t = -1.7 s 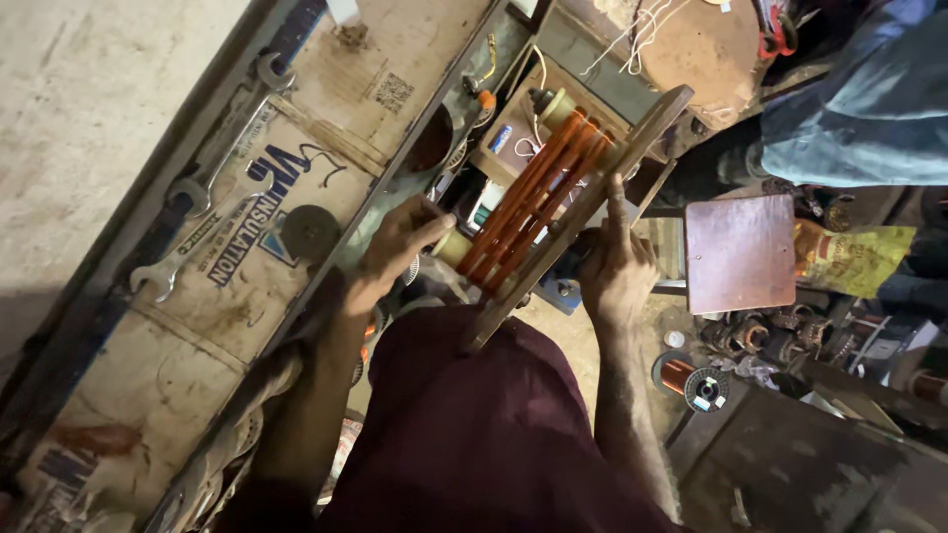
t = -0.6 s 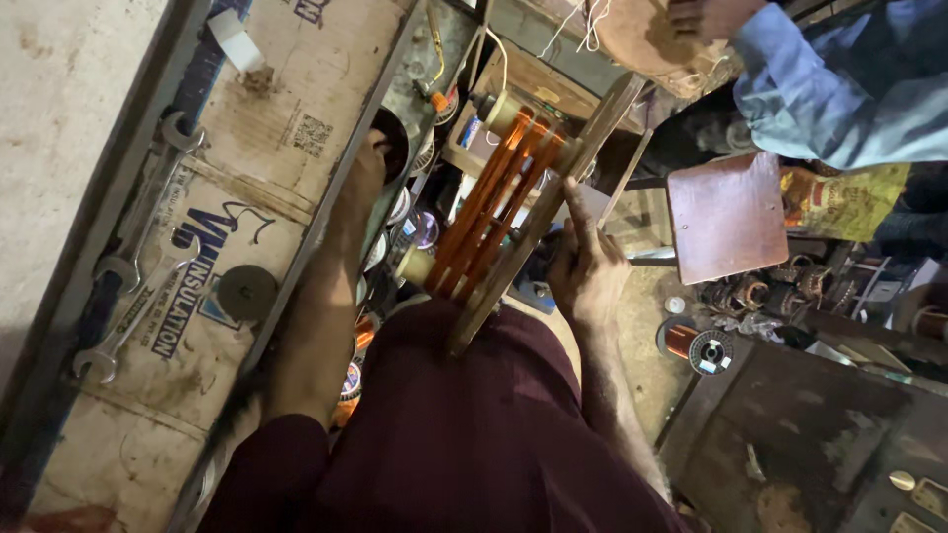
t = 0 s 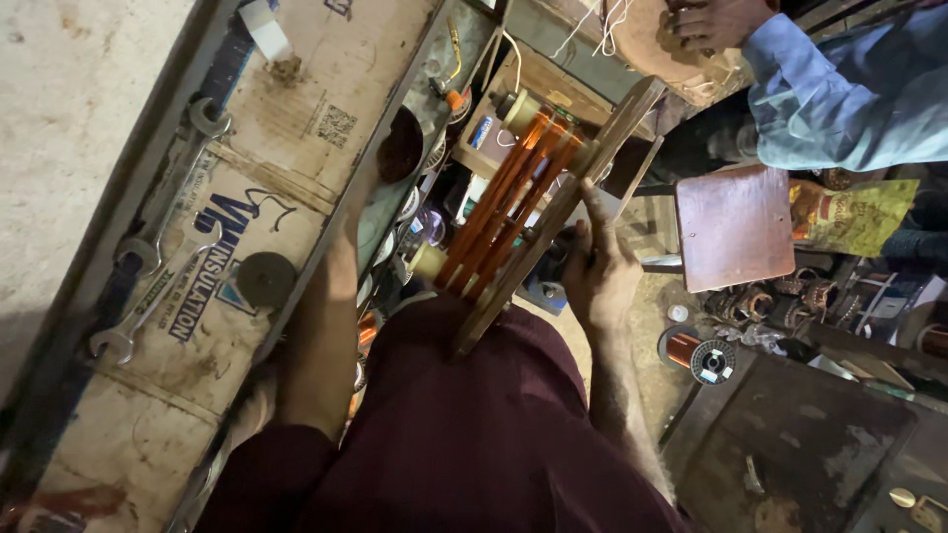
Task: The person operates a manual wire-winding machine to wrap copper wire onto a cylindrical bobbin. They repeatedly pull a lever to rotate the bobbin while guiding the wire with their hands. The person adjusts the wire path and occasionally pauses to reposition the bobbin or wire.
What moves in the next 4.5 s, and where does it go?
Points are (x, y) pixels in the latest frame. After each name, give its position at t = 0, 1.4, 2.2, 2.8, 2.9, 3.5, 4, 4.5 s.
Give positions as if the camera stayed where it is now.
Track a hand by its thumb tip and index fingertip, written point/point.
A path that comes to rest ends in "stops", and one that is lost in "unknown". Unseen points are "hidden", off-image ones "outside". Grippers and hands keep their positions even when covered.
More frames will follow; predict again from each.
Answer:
wooden winding frame with copper coils: (515, 209) (514, 214) (508, 221) (488, 215) (487, 217) (493, 222) (496, 219) (507, 220)
left hand: (382, 123)/(376, 116) (510, 200)/(519, 180) (494, 191)/(493, 159) (463, 172)/(447, 142) (463, 180)/(449, 119) (465, 163)/(438, 103) (467, 174)/(440, 121) (490, 178)/(457, 132)
right hand: (581, 224)/(592, 181) (531, 216)/(539, 209) (514, 185)/(524, 167) (495, 196)/(505, 156) (489, 189)/(501, 154) (488, 195)/(498, 174) (487, 175)/(499, 143) (507, 181)/(517, 159)

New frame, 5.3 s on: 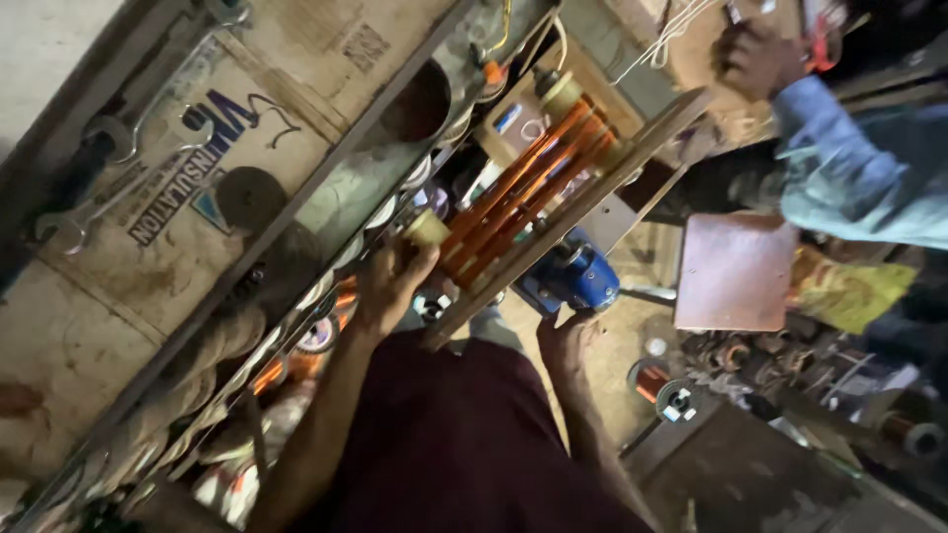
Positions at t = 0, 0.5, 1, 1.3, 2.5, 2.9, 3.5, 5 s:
wooden winding frame with copper coils: (533, 197) (596, 184) (583, 179) (565, 180) (545, 182) (541, 174) (560, 176) (584, 161)
winding machine crank handle: (564, 315) (592, 307) (637, 324) (678, 295) (679, 290) (621, 282) (683, 292) (601, 319)
thin copper wire strand: hidden (395, 292) (405, 278) (423, 268) (434, 266) (433, 264) (430, 264) (421, 267)
left hand: (434, 252)/(440, 256) (378, 310)/(373, 302) (400, 290)/(404, 296) (412, 283)/(418, 283) (410, 266)/(413, 275) (407, 268)/(398, 285) (408, 272)/(400, 290) (416, 279)/(417, 289)
right hand: (557, 305)/(596, 290) (571, 312)/(637, 301) (648, 325)/(648, 317) (719, 275)/(714, 268) (708, 276)/(706, 270) (608, 272)/(610, 266) (694, 286)/(687, 277) (591, 326)/(591, 320)

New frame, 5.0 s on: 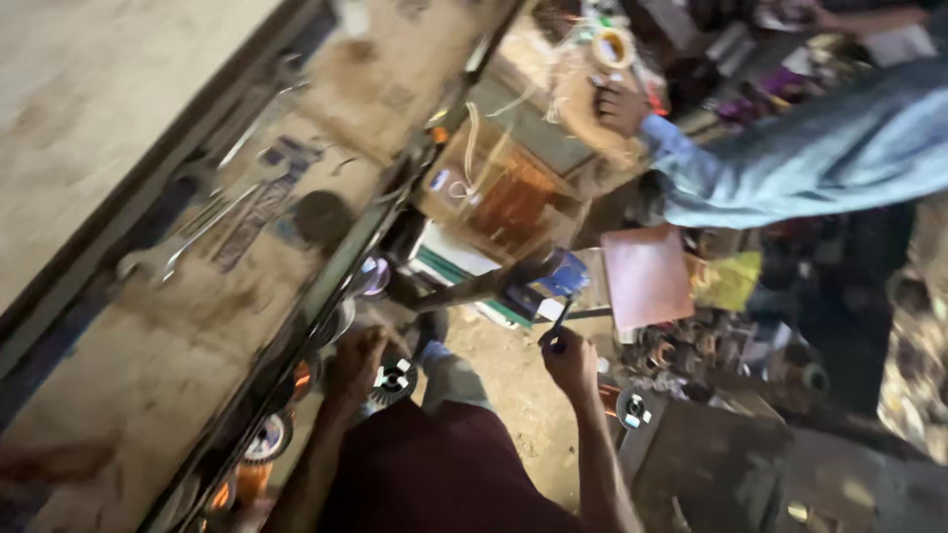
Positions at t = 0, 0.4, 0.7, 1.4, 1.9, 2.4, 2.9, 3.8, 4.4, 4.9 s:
wooden winding frame with copper coils: (511, 203) (510, 205) (494, 212) (487, 223) (498, 219) (494, 213) (500, 213) (497, 205) (500, 204) (484, 223)
winding machine crank handle: (557, 332) (620, 261) (551, 309) (586, 263) (591, 320) (562, 302) (616, 276) (611, 267) (571, 329) (577, 293)
right hand: (551, 339)/(549, 334) (621, 254)/(626, 251) (539, 307)/(537, 303) (570, 262)/(570, 254) (596, 324)/(593, 316) (540, 287)/(545, 284) (623, 267)/(623, 261) (617, 261)/(616, 257) (572, 338)/(568, 334) (552, 275)/(549, 271)

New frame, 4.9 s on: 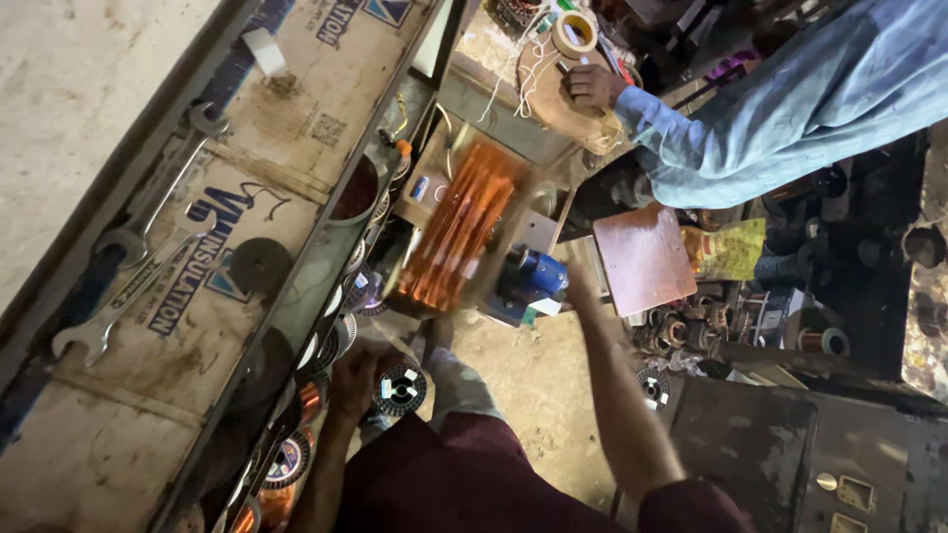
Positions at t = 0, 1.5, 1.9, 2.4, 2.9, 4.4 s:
wooden winding frame with copper coils: (467, 227) (480, 215) (471, 224) (450, 229) (409, 209) hidden
winding machine crank handle: (569, 286) (580, 302) (581, 255) (542, 309) (525, 314) hidden
left hand: (374, 350)/(388, 354) (381, 335)/(375, 364) (380, 337)/(387, 361) (390, 303)/(381, 309) (356, 302)/(364, 322) (716, 274)/(711, 271)
right hand: (541, 271)/(539, 267) (595, 314)/(577, 294) (587, 245)/(591, 230) (530, 291)/(543, 278) (526, 308)/(530, 310) (863, 245)/(867, 242)

